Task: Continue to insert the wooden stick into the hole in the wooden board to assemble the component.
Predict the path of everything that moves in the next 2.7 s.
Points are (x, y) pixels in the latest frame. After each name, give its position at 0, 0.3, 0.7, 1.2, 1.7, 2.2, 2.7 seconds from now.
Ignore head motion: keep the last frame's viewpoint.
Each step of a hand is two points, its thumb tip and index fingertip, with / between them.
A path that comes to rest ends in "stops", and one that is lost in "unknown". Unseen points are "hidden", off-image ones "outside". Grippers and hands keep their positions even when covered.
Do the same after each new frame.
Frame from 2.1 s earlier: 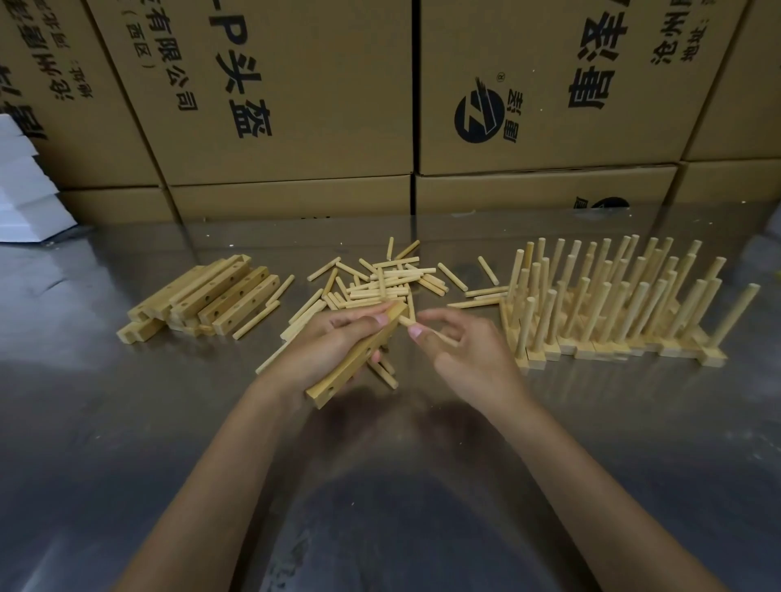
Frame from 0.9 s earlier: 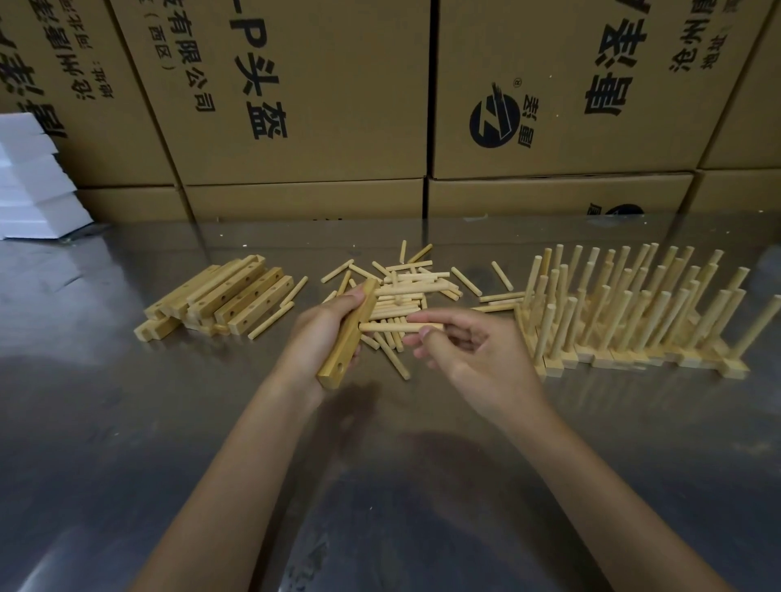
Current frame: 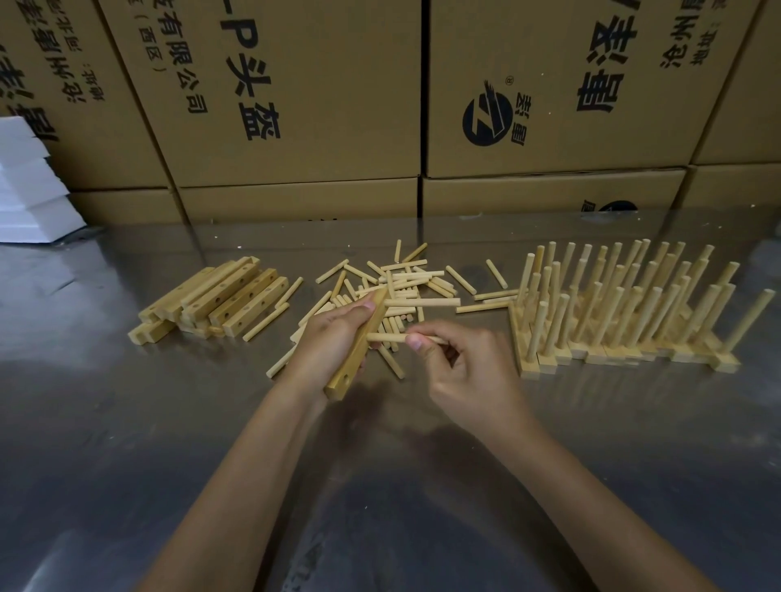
wooden board with holes: (359, 343) (349, 337) (318, 335) (320, 330) (330, 328) (347, 328) (350, 325)
round wooden stick: (422, 302) (412, 295) (363, 285) (361, 274) (376, 274) (396, 277) (404, 276)
round wooden stick: (406, 338) (401, 332) (359, 313) (362, 303) (374, 307) (397, 313) (401, 316)
round wooden stick: (389, 360) (389, 360) (384, 355) (358, 355) (365, 353) (383, 362) (391, 365)
left hand: (369, 300)/(382, 292) (357, 295)/(368, 285) (317, 296)/(327, 292) (321, 293)/(331, 291) (330, 291)/(341, 281) (345, 288)/(353, 273) (352, 287)/(358, 271)
right hand: (414, 338)/(402, 337) (399, 335)/(405, 315) (396, 366)/(394, 363) (392, 353)/(367, 344) (395, 348)/(375, 343) (385, 351)/(383, 373) (384, 345)/(382, 384)

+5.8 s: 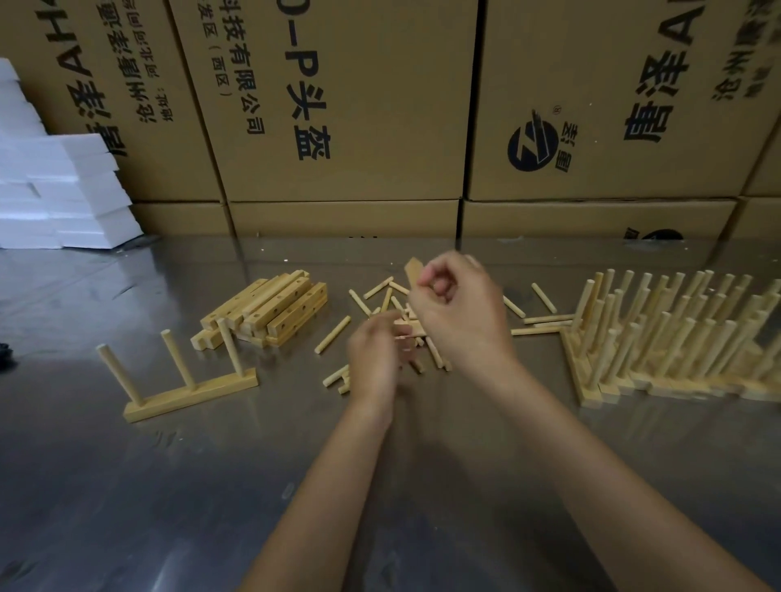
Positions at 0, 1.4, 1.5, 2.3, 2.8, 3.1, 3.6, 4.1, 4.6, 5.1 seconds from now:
wooden board with holes: (417, 283) (394, 359) (398, 361) (383, 360) (387, 362) (419, 375) (424, 372) (431, 377) (388, 360) (369, 353)
round wooden stick: hidden hidden hidden (444, 381) (465, 376) (503, 327) (503, 337) (508, 343) (445, 321) (418, 307)
round wooden stick: hidden hidden hidden (428, 363) (428, 363) (428, 363) (428, 363) (428, 363) (428, 363) (443, 377)
left hand: (389, 323)/(402, 317) (394, 316)/(413, 320) (402, 317)/(421, 324) (385, 317)/(400, 322) (393, 316)/(407, 318) (443, 325)/(457, 323) (451, 320)/(460, 319) (455, 328)/(472, 337) (402, 310)/(411, 310) (375, 308)/(384, 308)
right hand: (418, 292)/(420, 287) (438, 288)/(427, 288) (454, 301)/(444, 305) (458, 371)/(452, 372) (459, 376)/(466, 384) (490, 333)/(493, 324) (491, 341)/(488, 334) (500, 341)/(492, 341) (465, 356)/(486, 315) (443, 377)/(445, 367)

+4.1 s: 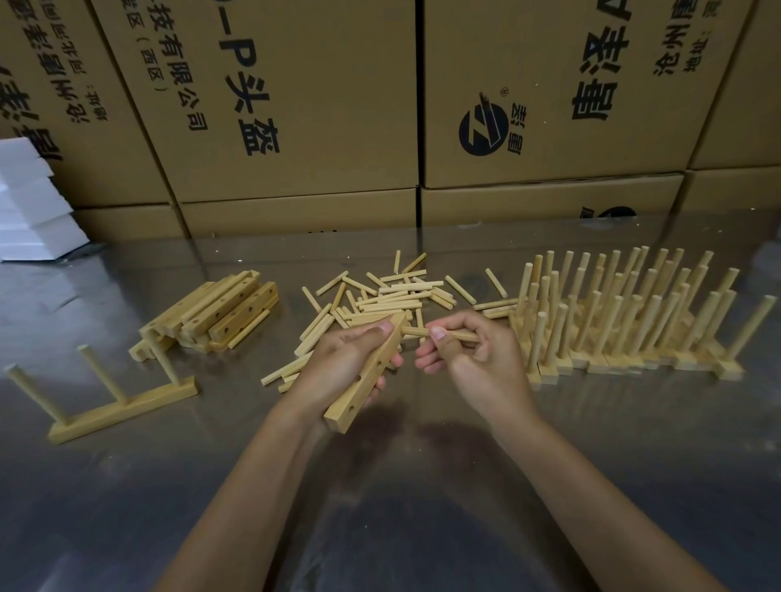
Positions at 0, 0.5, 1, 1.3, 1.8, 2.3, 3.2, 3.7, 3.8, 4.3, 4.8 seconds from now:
wooden board with holes: (367, 372) (327, 358) (309, 352) (316, 353) (353, 367) (368, 366) (308, 350) (316, 349) (324, 349) (346, 351) (350, 351)
round wooden stick: (441, 333) (383, 314) (356, 302) (368, 303) (414, 322) (430, 318) (331, 289) (337, 284) (345, 284) (379, 283) (377, 283)
round wooden stick: (373, 357) (373, 357) (388, 370) (409, 386) (394, 359) (410, 359) (336, 309) (341, 309) (351, 309) (385, 319) (388, 317)
round wooden stick: (388, 339) (388, 339) (388, 339) (388, 339) (388, 339) (388, 339) (388, 339) (378, 351) (357, 365) (359, 376) (356, 378)
left hand: (390, 321)/(406, 329) (338, 307)/(349, 305) (312, 306)/(323, 305) (323, 308)/(336, 309) (367, 319)/(379, 329) (376, 308)/(388, 307) (301, 317)/(319, 317) (307, 322)/(330, 323) (314, 319)/(337, 321) (334, 314)/(357, 310) (339, 318)/(357, 310)
right hand: (434, 331)/(426, 332) (403, 348)/(424, 305) (383, 371)/(388, 360) (402, 380)/(403, 375) (389, 363)/(376, 356) (393, 350)/(388, 359) (421, 347)/(404, 322) (382, 353)/(368, 353) (367, 365)/(345, 362) (370, 371)/(360, 377) (357, 372)/(356, 351)

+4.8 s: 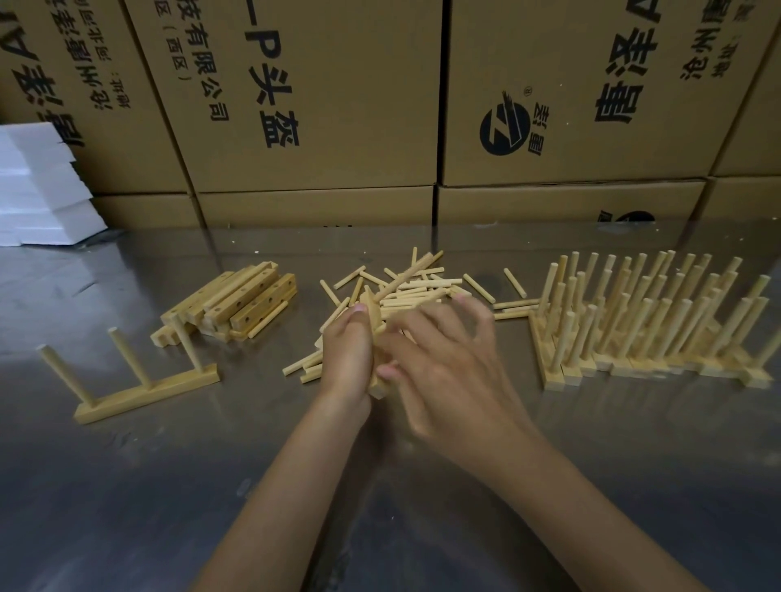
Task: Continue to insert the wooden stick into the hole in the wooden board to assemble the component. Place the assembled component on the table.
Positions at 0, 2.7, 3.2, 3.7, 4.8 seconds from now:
wooden board with holes: (373, 344) (154, 409) stops
wooden board with holes: hidden (239, 307) (275, 279) (310, 332) (363, 358)
round wooden stick: (404, 277) (72, 385) stops
round wooden stick: (412, 311) (138, 372) stops
round wooden stick: (386, 370) (193, 363) stops
right hand: (388, 364)/(385, 344) (228, 311)/(212, 303) (266, 286)/(266, 266) (354, 377)/(334, 341) (429, 339)/(426, 335)

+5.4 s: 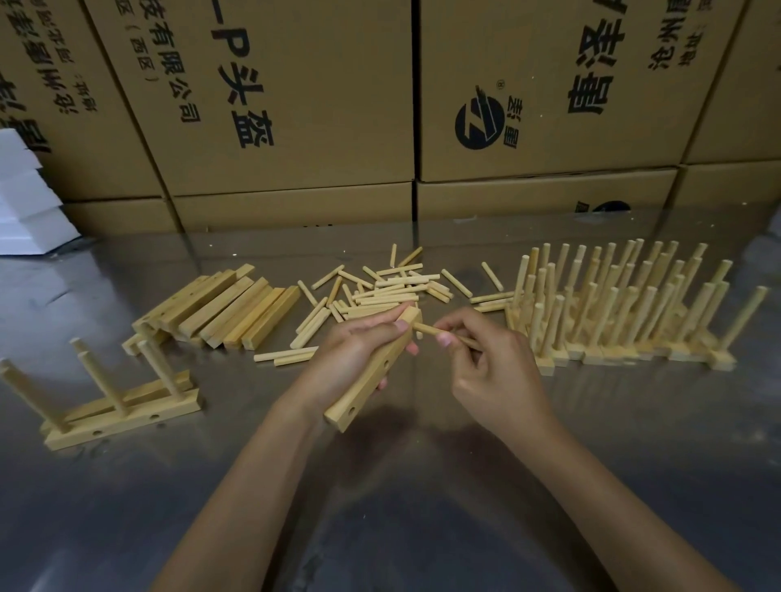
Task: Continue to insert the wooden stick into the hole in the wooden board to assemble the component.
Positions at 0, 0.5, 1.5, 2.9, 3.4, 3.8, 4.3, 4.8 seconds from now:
wooden board with holes: (373, 369) (366, 363) (309, 339) (310, 343) (303, 345) (316, 347) (331, 347) (341, 347)
round wooden stick: (448, 337) (441, 334) (358, 282) (360, 294) (348, 293) (363, 298) (385, 297) (402, 299)
round wooden stick: hidden hidden (343, 328) hidden (449, 367) (384, 342) (370, 346) (381, 340)
left hand: (404, 321)/(418, 304) (396, 315)/(409, 300) (314, 293)/(323, 282) (312, 295)/(316, 281) (305, 301)/(311, 287) (318, 304)/(327, 293) (336, 299)/(348, 288) (350, 297)/(357, 279)
right hand: (446, 339)/(437, 339) (427, 329)/(427, 318) (366, 334)/(339, 321) (386, 319)/(385, 298) (447, 327)/(430, 322) (393, 348)/(388, 348) (379, 347)/(362, 340) (380, 346)/(369, 343)

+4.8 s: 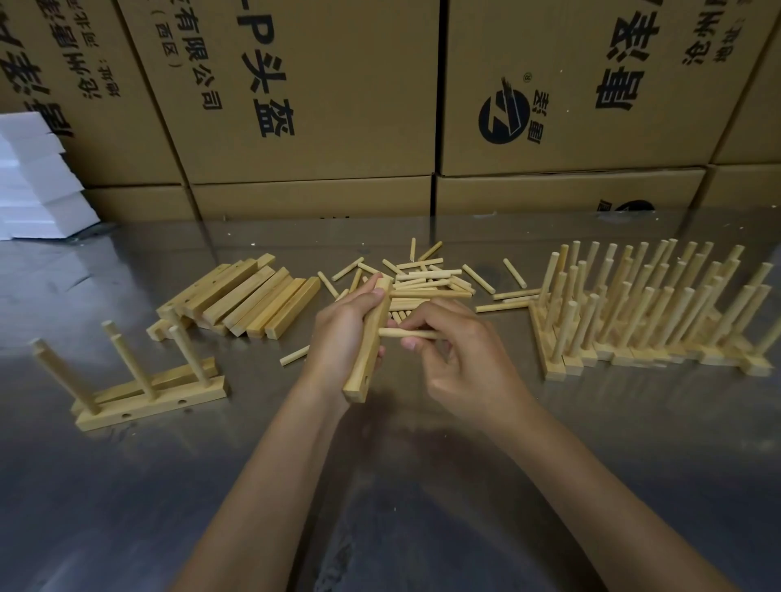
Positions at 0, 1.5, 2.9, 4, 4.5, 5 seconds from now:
wooden board with holes: (369, 339) (307, 327) (359, 335) (257, 364) (170, 425) (173, 421)
round wooden stick: (431, 293) (335, 272) (403, 280) (190, 294) (92, 397) (90, 394)
round wooden stick: (412, 333) (341, 295) (405, 314) (250, 305) (157, 386) (154, 381)
round wooden stick: hidden (373, 346) (410, 358) (316, 315) (221, 374) (218, 371)
left hand: (379, 289)/(386, 271) (296, 293)/(308, 289) (352, 290)/(360, 274) unknown
right hand: (410, 339)/(400, 335) (377, 357)/(378, 356) (400, 357)/(393, 363) (301, 379)/(339, 389) (219, 396)/(235, 395) (392, 339)/(398, 354)

